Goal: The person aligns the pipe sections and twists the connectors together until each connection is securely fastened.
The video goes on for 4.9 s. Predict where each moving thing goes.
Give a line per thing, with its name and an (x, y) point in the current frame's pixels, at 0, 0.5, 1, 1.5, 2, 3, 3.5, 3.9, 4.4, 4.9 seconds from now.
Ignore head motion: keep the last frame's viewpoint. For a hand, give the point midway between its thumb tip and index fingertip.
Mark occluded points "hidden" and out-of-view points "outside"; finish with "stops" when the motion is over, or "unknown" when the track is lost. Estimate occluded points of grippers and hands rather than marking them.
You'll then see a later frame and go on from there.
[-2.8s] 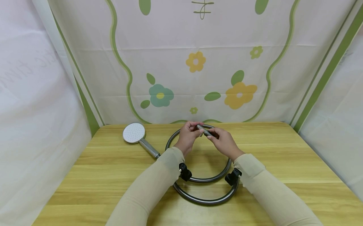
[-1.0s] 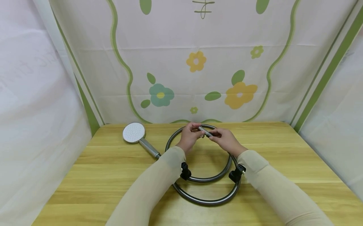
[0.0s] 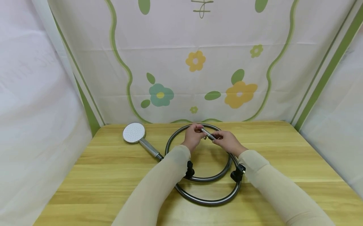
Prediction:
left hand: (206, 131) (207, 131) (209, 130) (209, 132) (210, 134) (208, 137) stops

